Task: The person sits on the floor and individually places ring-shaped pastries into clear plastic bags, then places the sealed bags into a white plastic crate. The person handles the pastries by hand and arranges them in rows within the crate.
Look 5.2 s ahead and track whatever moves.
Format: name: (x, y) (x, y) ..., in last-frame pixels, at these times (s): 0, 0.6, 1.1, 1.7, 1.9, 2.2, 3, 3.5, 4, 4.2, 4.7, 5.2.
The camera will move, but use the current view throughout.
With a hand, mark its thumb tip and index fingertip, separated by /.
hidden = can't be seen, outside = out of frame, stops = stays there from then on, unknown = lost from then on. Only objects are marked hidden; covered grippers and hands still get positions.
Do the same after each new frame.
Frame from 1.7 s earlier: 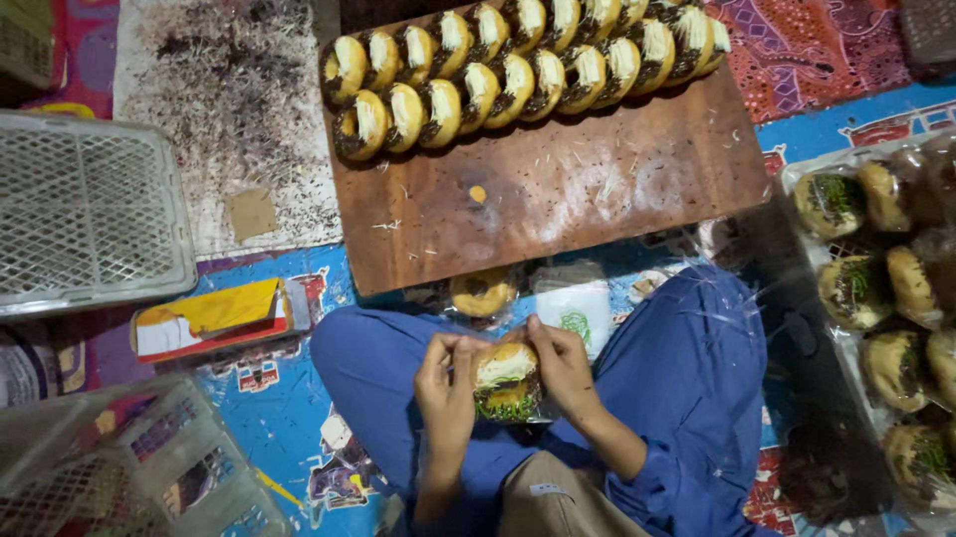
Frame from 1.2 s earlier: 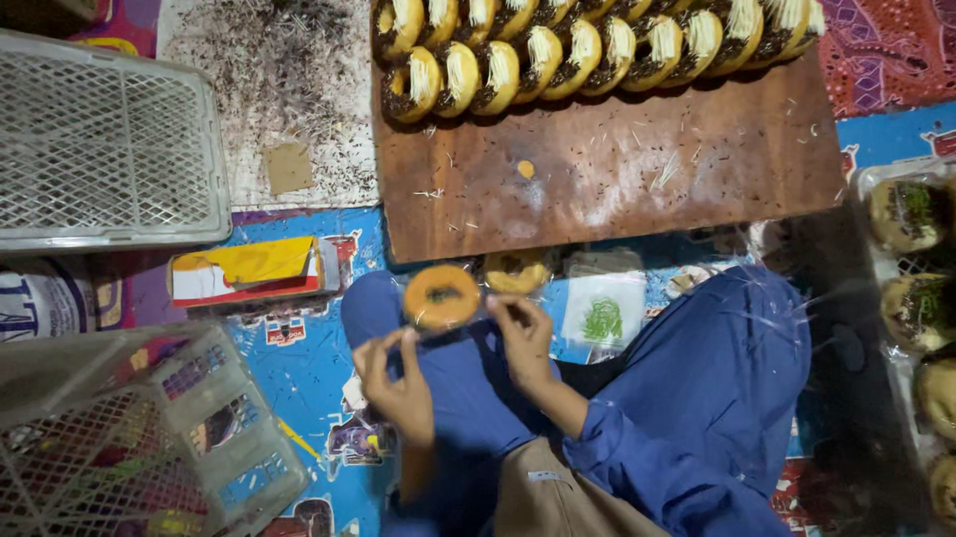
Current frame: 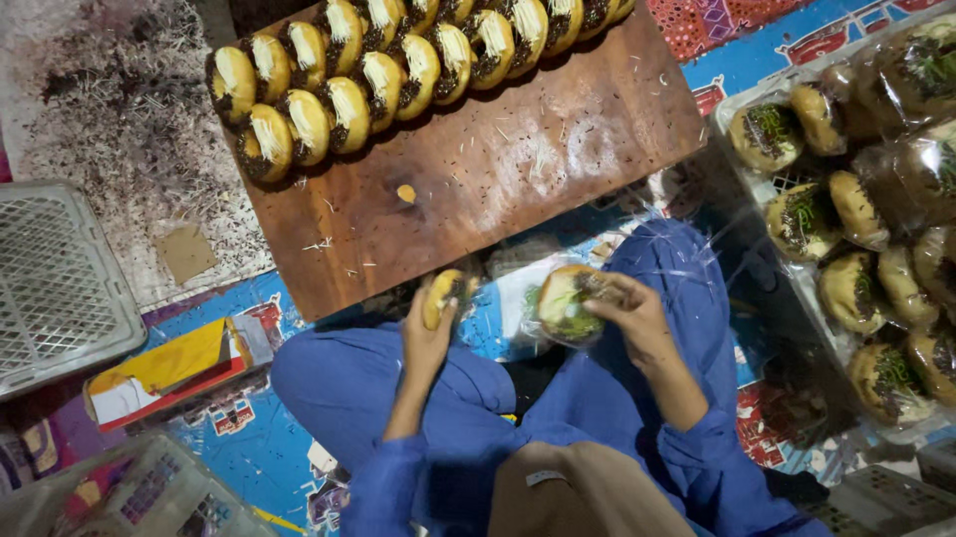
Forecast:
bagged ring pastry with green print: (572, 303) (633, 334) outside outside outside outside outside outside hidden hidden hidden hidden
bagged ring pastry with green print: (444, 298) (594, 320) outside outside outside outside hidden hidden hidden hidden hidden hidden
bagged ring pastry with green print: hidden hidden hidden hidden (499, 332) (654, 352) outside outside hidden hidden hidden hidden
bagged ring pastry with green print: hidden (483, 287) (475, 291) (467, 293) (481, 306) (650, 323) hidden hidden hidden hidden hidden hidden
clear plastic bag with green print: hidden hidden hidden hidden hidden hidden hidden hidden (527, 307) (520, 306) (457, 276) (198, 381)
left hand: (452, 304)/(444, 279) (557, 292)/(574, 278) (489, 321)/(465, 272) (487, 307)/(467, 259) (533, 317)/(511, 259) (645, 330)/(663, 275) (512, 305)/(526, 299) (484, 330)/(495, 327) (516, 347)/(506, 309) (503, 321)/(485, 298) (437, 378)/(397, 302) (139, 403)/(154, 374)
right hand: (590, 307)/(584, 284) (666, 338)/(681, 297) outside outside (788, 372)/(837, 316) (665, 352)/(667, 297) outside outside (520, 281)/(521, 272) (526, 289)/(526, 285) (461, 328)/(448, 265) (243, 198)/(192, 106)

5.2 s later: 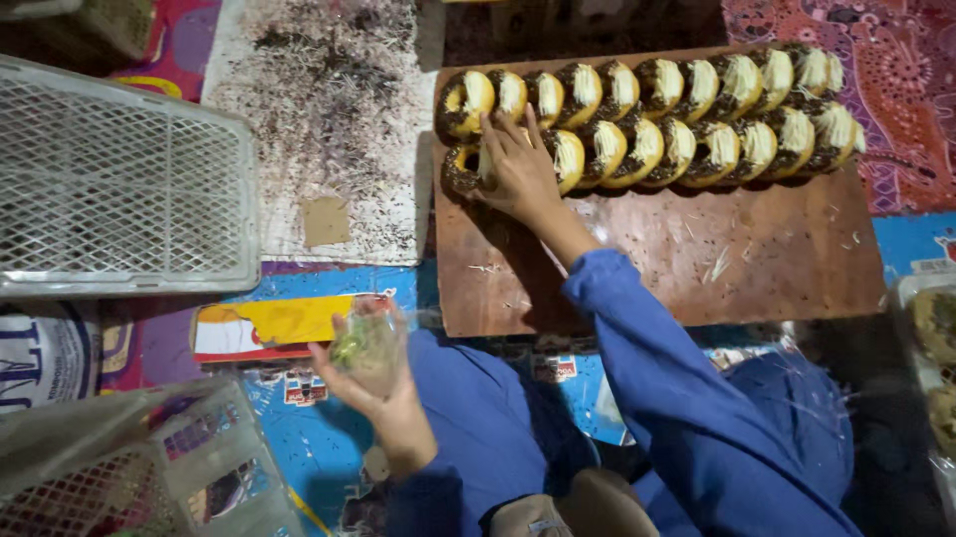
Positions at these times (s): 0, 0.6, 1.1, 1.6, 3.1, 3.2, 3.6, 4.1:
ring pastry with chocolate and cheese: (472, 166) (539, 335) (558, 348) (563, 416) (617, 461) (580, 410) (587, 405) (565, 439)
clear plastic bag with green print: (367, 346) (460, 320) (505, 343) (530, 423) (631, 459) (592, 418) (596, 409) (571, 437)
left hand: (315, 345)/(337, 324) (417, 340)/(436, 286) (552, 405)/(553, 310) (587, 511)/(572, 371) (627, 464)/(636, 444) (590, 444)/(596, 412) (641, 515)/(579, 437) (540, 391)/(546, 392)
right hand: (472, 200)/(486, 113) (544, 383)/(598, 309) (590, 431)/(664, 366) (616, 513)/(700, 443) (776, 406)/(771, 378) (864, 408)/(871, 386) (622, 455)/(638, 412) (629, 387)/(615, 399)

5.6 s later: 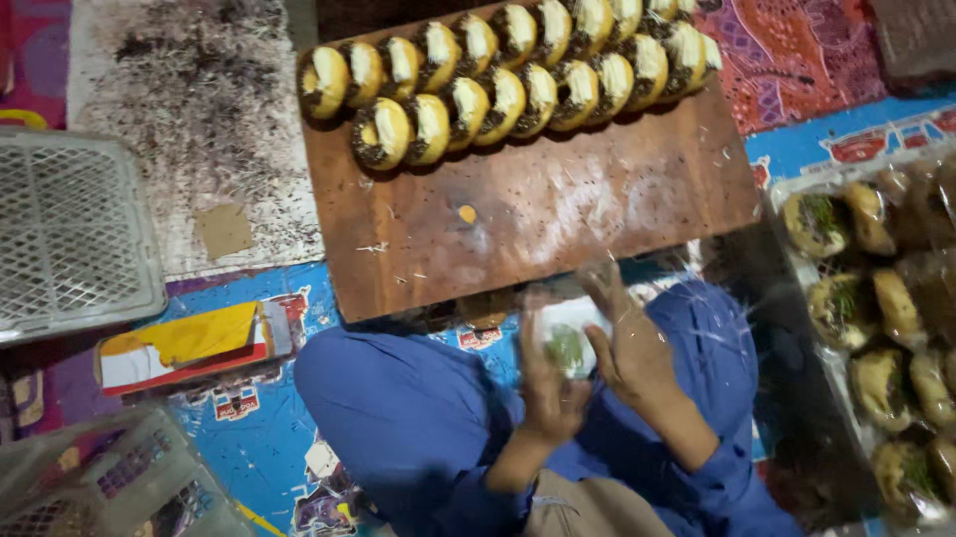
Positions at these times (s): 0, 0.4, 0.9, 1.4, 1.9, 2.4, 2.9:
ring pastry with chocolate and cheese: (381, 134) (381, 134) (406, 263) (410, 317) (526, 426) (549, 458) (412, 365)
clear plastic bag with green print: (565, 336) (292, 328) (297, 307) (385, 327) (526, 444) (554, 478) (411, 376)
left hand: (576, 378)/(557, 323) (257, 331)/(281, 307) (251, 333)/(273, 277) (374, 346)/(388, 276) (489, 389)/(488, 378) (516, 432)/(515, 433) (399, 412)/(375, 366)
right hand: (567, 349)/(578, 294) (386, 235)/(378, 166) (396, 292)/(425, 197) (428, 368)/(440, 285) (511, 407)/(499, 385) (548, 460)/(516, 433) (623, 369)/(616, 332)

